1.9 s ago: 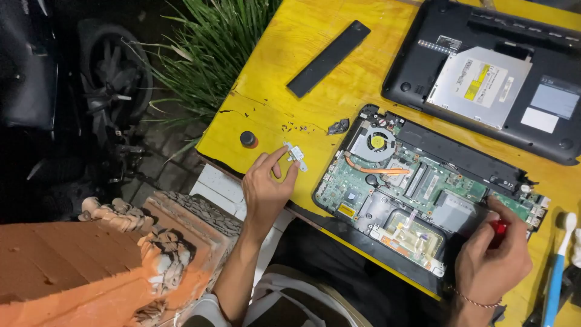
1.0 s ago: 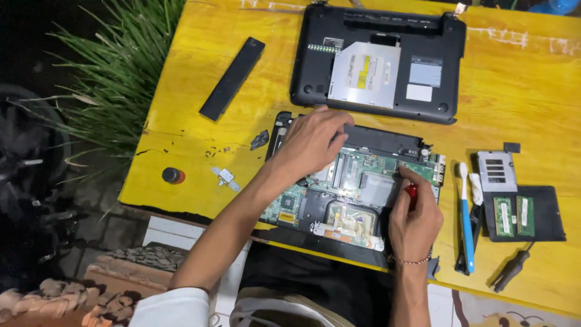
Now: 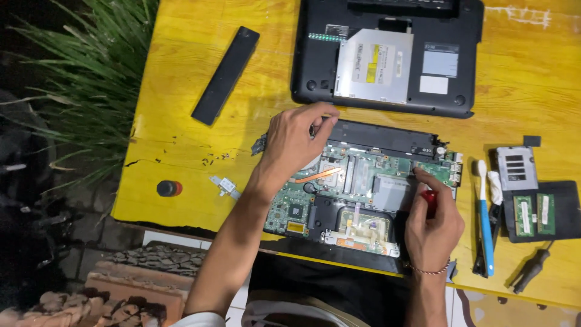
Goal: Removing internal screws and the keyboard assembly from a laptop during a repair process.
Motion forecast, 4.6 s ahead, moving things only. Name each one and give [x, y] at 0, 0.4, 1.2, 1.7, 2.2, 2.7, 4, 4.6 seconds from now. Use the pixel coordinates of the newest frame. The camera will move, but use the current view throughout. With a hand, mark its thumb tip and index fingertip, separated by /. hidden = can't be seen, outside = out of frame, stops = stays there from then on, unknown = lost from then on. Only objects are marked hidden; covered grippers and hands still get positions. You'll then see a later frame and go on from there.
red-handled screwdriver: [429, 199] [428, 198] [428, 197] [426, 198] [425, 198] [427, 198] [428, 199] [479, 240]
left hand: [331, 119]/[336, 119] [324, 128]/[333, 122] [329, 158]/[327, 149] [324, 157]/[322, 153] [325, 161]/[323, 156] [324, 157]/[323, 156] [352, 190]/[361, 162] [352, 199]/[356, 156]
right hand: [426, 193]/[418, 177] [426, 197]/[417, 177] [424, 198]/[417, 178] [426, 194]/[414, 179] [425, 196]/[414, 179] [424, 196]/[412, 180] [425, 193]/[414, 180] [475, 226]/[462, 211]

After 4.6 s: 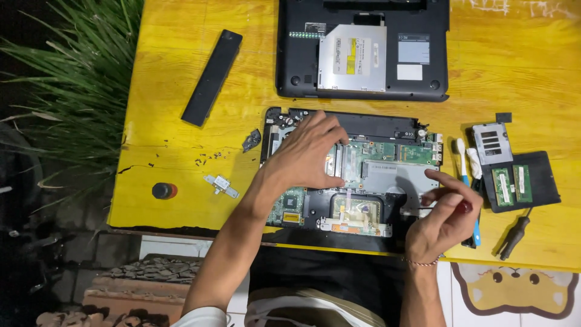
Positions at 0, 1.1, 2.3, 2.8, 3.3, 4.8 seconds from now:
red-handled screwdriver: [461, 208] [347, 125] hidden [303, 104] hidden [332, 100]
left hand: [343, 186]/[344, 145] [297, 109]/[293, 113] [294, 97]/[287, 104] [300, 101]/[295, 105] [304, 111]/[308, 113] [312, 128]/[310, 132]
right hand: [455, 195]/[444, 184] [334, 130]/[333, 125] [315, 127]/[323, 121] [313, 121]/[312, 115] [320, 126]/[314, 118] [338, 107]/[326, 96]

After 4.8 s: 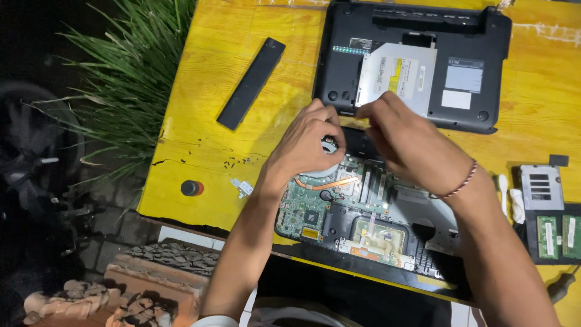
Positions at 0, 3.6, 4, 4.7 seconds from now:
red-handled screwdriver: [368, 124] hidden hidden [342, 167]
left hand: [342, 147]/[340, 151] [299, 193]/[299, 170] [302, 183]/[308, 166] [307, 183]/[317, 173]

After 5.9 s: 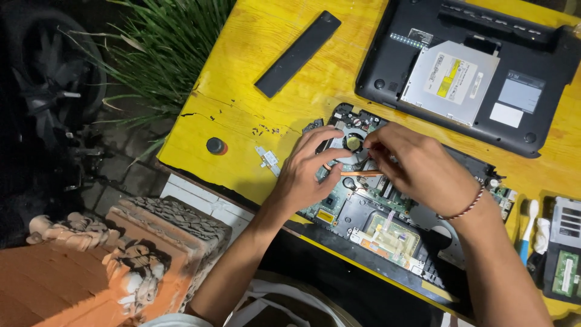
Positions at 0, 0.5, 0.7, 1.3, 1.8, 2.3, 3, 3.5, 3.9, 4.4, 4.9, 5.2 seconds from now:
red-handled screwdriver: [372, 151] [357, 152] [361, 151] [363, 149] [370, 147] [377, 145] [373, 141] [372, 142] [376, 145] [414, 139] [436, 142] [453, 139]
left hand: [340, 163]/[350, 156] [341, 163]/[347, 157] [342, 163]/[345, 158] [339, 165]/[347, 160] [339, 165]/[350, 157] [339, 164]/[353, 156] [339, 163]/[353, 155] [339, 163]/[353, 155] [344, 165]/[355, 157] [348, 168]/[356, 167] [338, 161]/[367, 155] [344, 162]/[369, 155]
right hand: [375, 158]/[368, 149] [360, 163]/[369, 161] [359, 165]/[370, 158] [370, 163]/[368, 152] [371, 161]/[369, 146] [375, 149]/[375, 133] [376, 153]/[369, 142] [381, 157]/[371, 144] [383, 155]/[374, 142] [420, 151]/[408, 128] [441, 150]/[434, 128] [460, 147]/[454, 124]

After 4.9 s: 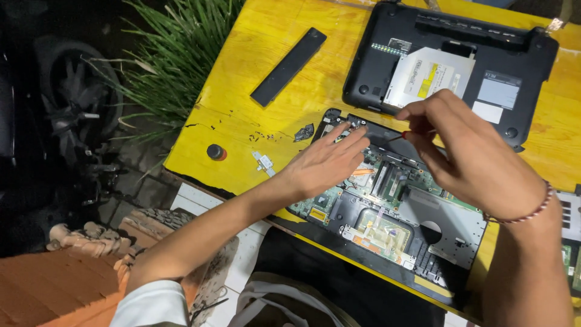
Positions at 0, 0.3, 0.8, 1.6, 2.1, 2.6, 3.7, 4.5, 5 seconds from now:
red-handled screwdriver: [408, 135] [421, 132] [431, 130] [487, 114] hidden hidden [353, 109] [335, 114] hidden
left hand: [329, 163]/[357, 156] [335, 164]/[359, 156] [340, 164]/[360, 160] [261, 137]/[265, 138] [255, 139]/[262, 141] [295, 132]/[301, 125] [332, 115]/[326, 118] [331, 120]/[332, 118] [330, 121]/[329, 118]
right hand: [413, 142]/[404, 123] [428, 138]/[420, 118] [437, 132]/[430, 108] [489, 109]/[490, 87] unknown

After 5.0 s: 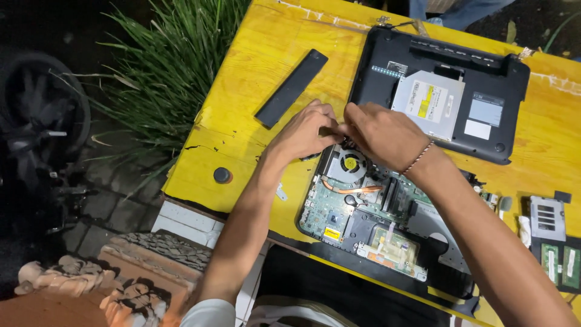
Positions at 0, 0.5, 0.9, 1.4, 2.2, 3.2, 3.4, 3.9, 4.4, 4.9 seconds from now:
red-handled screwdriver: hidden hidden hidden [350, 134] [364, 132] [384, 127] [375, 129] [370, 131] [364, 130] [364, 130]
right hand: [347, 133]/[349, 126] [351, 131]/[352, 128] [354, 135]/[351, 127] [349, 143]/[349, 131] [363, 136]/[361, 124] [377, 136]/[378, 119] [369, 138]/[366, 120] [364, 141]/[360, 123] stops

